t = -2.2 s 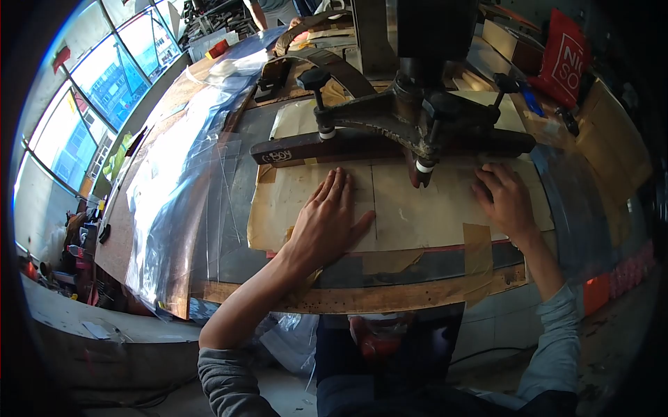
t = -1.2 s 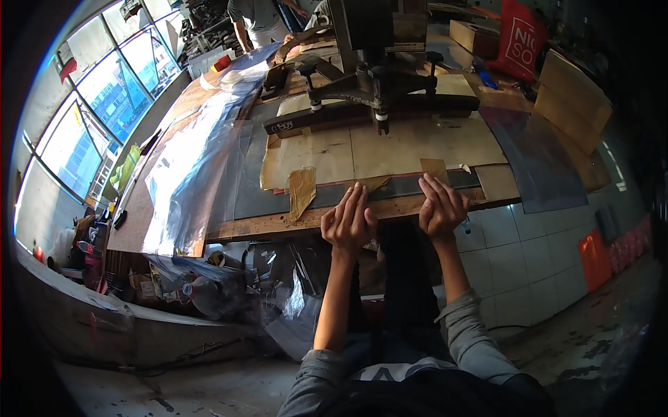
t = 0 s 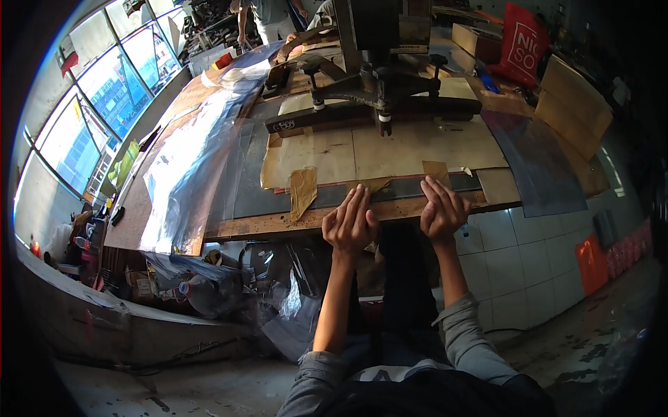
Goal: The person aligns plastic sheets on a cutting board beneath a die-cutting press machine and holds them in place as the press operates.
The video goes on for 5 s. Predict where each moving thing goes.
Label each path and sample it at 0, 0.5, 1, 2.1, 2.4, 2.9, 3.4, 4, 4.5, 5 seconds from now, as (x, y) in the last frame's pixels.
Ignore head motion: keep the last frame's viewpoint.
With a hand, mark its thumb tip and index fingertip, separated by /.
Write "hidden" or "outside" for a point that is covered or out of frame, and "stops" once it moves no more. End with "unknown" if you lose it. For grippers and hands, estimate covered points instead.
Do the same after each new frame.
clear plastic sheet: (379, 173) (379, 173) (379, 173) (387, 174) (388, 165) (272, 168) (215, 173) stops
right hand: (431, 199)/(426, 181) (412, 230)/(418, 197) (437, 193)/(429, 180) (464, 145)/(463, 148) (478, 113)/(472, 113) (468, 131)/(461, 131) (539, 146)/(549, 147) (554, 150)/(566, 161) (561, 154)/(570, 163) (568, 158)/(574, 168)

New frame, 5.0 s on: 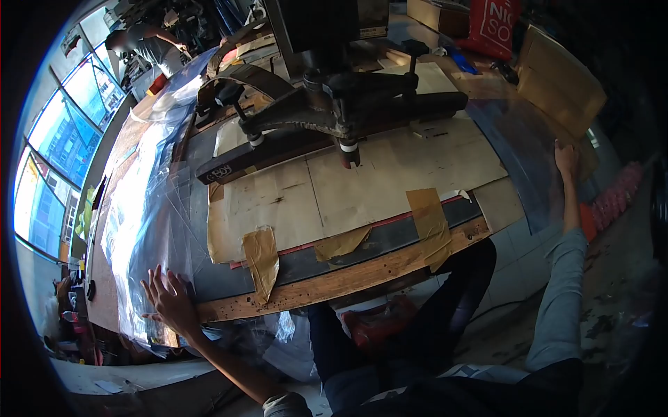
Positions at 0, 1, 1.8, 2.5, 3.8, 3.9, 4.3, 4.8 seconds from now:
clear plastic sheet: (522, 156) (527, 157) (514, 287) (372, 276) (352, 238) stops
left hand: (170, 272)/(160, 267) (168, 273)/(162, 269) (358, 337)/(327, 280) (310, 301)/(287, 268) (290, 239)/(274, 216) (289, 238)/(272, 218) (287, 237)/(269, 213) (286, 234)/(264, 217)
right hand: (557, 139)/(564, 148) (480, 108)/(473, 98) (646, 183)/(644, 168) (426, 273)/(435, 227) (405, 209)/(407, 174) (403, 209)/(407, 172) unknown

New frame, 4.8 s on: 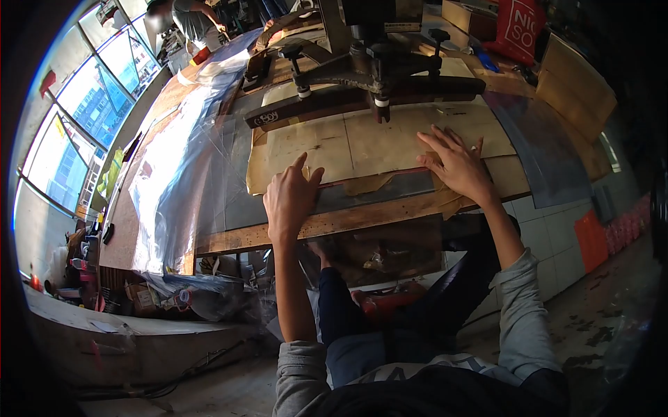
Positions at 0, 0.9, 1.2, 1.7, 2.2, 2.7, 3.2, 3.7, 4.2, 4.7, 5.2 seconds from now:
left hand: (320, 170)/(303, 157) (345, 177)/(340, 154) (343, 176)/(339, 153) (344, 176)/(339, 153) (344, 176)/(338, 154) (373, 188)/(356, 166) (373, 199)/(366, 190) (366, 216)/(364, 203) (365, 216)/(363, 206) (365, 216)/(364, 207) (369, 221)/(364, 205)
right hand: (418, 161)/(424, 135) (419, 159)/(422, 133) (419, 157)/(422, 133) (420, 154)/(422, 132) (421, 154)/(425, 132) (416, 162)/(436, 159) (437, 192)/(438, 195) stops

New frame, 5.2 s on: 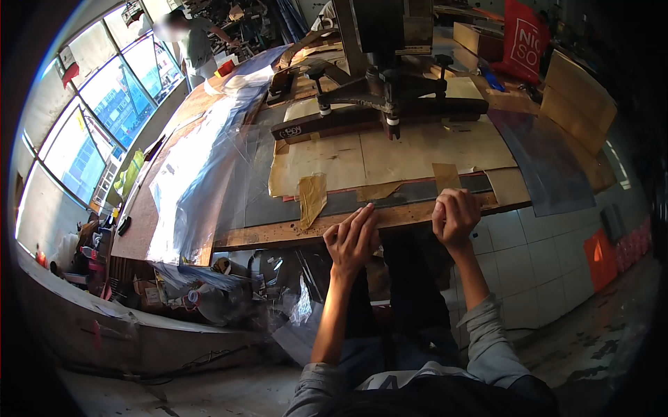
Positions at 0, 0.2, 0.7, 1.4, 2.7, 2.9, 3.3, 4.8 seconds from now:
clear plastic sheet: (391, 188) (391, 188) (388, 188) (391, 189) (387, 170) stops
left hand: (378, 226)/(374, 211) (376, 248)/(373, 221) (347, 233)/(350, 213) (341, 244)/(352, 203) (349, 180)/(329, 146) (352, 178)/(336, 148) (353, 176)/(341, 146) (352, 171)/(343, 141)
right hand: (437, 202)/(441, 203) (427, 220)/(436, 202) (450, 214)/(444, 199) (457, 181)/(448, 157) (432, 165)/(428, 136) (435, 154)/(429, 130) (434, 153)/(432, 132) (440, 144)/(436, 126)

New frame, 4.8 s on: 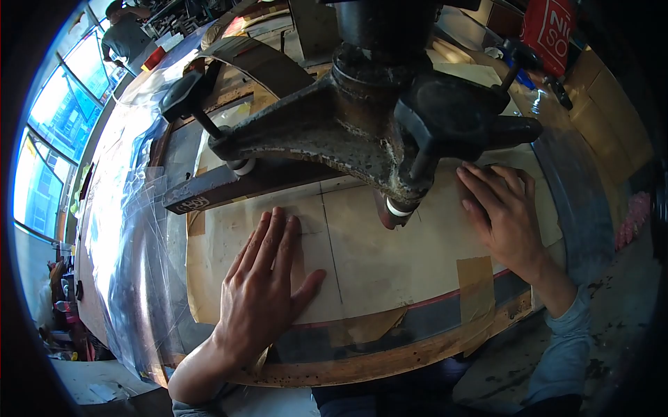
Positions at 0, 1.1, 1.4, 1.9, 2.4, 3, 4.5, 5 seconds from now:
clear plastic sheet: (381, 271) (348, 277) (348, 275) (375, 298) (400, 329) (389, 375) stops
left hand: (314, 273)/(291, 218) (313, 269)/(287, 216) (313, 268)/(286, 215) (314, 270)/(286, 217) (310, 266)/(287, 217) (346, 329)/(324, 295) (367, 375)/(355, 349) (363, 377)/(351, 351)
right hand: (467, 205)/(465, 173) (474, 203)/(466, 172) (475, 204)/(467, 171) (471, 203)/(471, 181) (467, 248)/(475, 227) (470, 243)/(472, 220) (467, 356)/(465, 318) (467, 357)/(465, 318)

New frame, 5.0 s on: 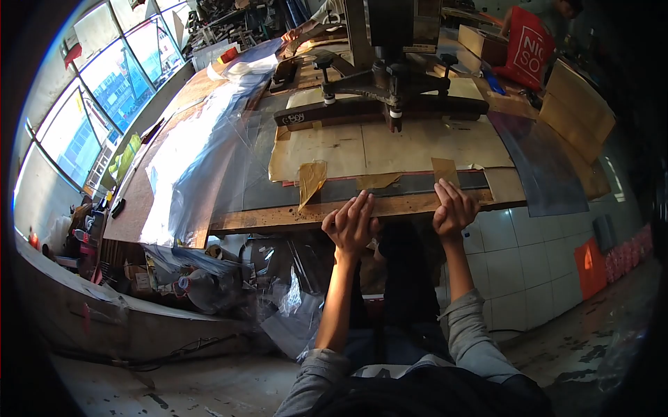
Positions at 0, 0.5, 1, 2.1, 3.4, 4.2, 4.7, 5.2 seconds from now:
clear plastic sheet: (388, 171) (388, 171) (388, 171) (388, 172) (376, 152) (238, 172) (233, 174) (227, 178)
left hand: (375, 215)/(369, 196) (375, 215)/(369, 197) (375, 214)/(369, 195) (351, 226)/(354, 213) (290, 146)/(283, 137) (162, 151)/(160, 146) (226, 151)/(223, 145) (223, 145)/(217, 135)
right hand: (443, 204)/(438, 184) (443, 203)/(438, 185) (442, 201)/(438, 186) (461, 180)/(456, 171) (468, 105)/(464, 111) (519, 136)/(517, 141) (501, 120)/(494, 108) (502, 120)/(493, 108)

